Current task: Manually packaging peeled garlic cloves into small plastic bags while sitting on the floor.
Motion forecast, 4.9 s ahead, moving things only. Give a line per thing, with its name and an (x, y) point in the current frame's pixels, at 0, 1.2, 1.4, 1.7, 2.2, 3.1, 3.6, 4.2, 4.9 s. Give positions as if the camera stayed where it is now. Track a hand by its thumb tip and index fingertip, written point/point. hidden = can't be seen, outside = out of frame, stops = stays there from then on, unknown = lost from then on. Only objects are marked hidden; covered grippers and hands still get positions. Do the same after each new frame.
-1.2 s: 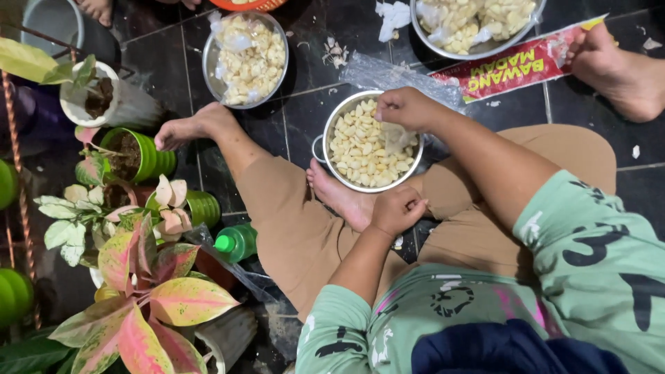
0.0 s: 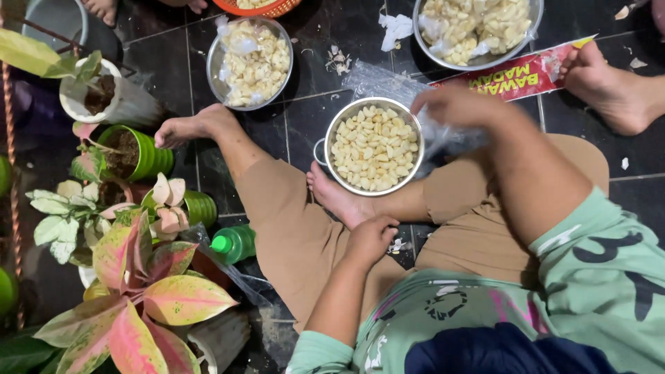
small clear plastic garlic bag: (503, 23) (480, 10) (477, 9) (477, 14) (362, 181) (374, 205) (370, 207) (381, 188) (356, 187)
left hand: (394, 232)/(397, 225) (403, 205)/(395, 207) (402, 204)/(395, 206) (403, 205)/(396, 209) (345, 184)/(365, 193) (381, 197)/(371, 187) (365, 195)/(356, 188) (391, 203)/(374, 187) (350, 216)/(332, 192)
right hand: (436, 117)/(414, 117) (452, 24)/outside (468, 23)/outside (472, 11)/(485, 6) (373, 186)/(367, 164) (371, 161)/(369, 166) (380, 181)/(371, 171) (383, 125)/(386, 124) (418, 102)/(419, 86)

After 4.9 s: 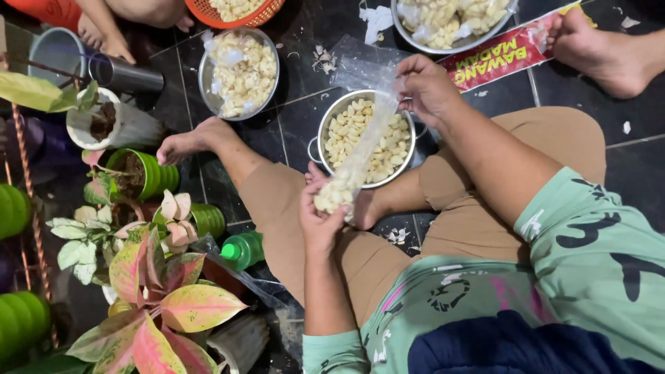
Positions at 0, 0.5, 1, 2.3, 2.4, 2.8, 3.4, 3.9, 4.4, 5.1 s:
small clear plastic garlic bag: (346, 179) (320, 165) (355, 154) (353, 146) (351, 143) (352, 124) (405, 88) hidden hidden hidden
left hand: (346, 208)/(326, 186) (329, 174)/(289, 147) (362, 166)/(335, 128) (342, 148)/(321, 133) (340, 153)/(306, 135) outside (387, 361)/(421, 309) (419, 217)/(417, 223) (263, 226)/(260, 219) (253, 257)/(238, 253)
right hand: (402, 86)/(402, 70) (380, 100)/(373, 84) (362, 137)/(363, 134) (367, 129)/(363, 124) (367, 126)/(363, 122) (388, 106)/(385, 105) (427, 73)/(415, 76) (369, 142)/(359, 132) (348, 151)/(342, 125) (360, 170)/(346, 141)

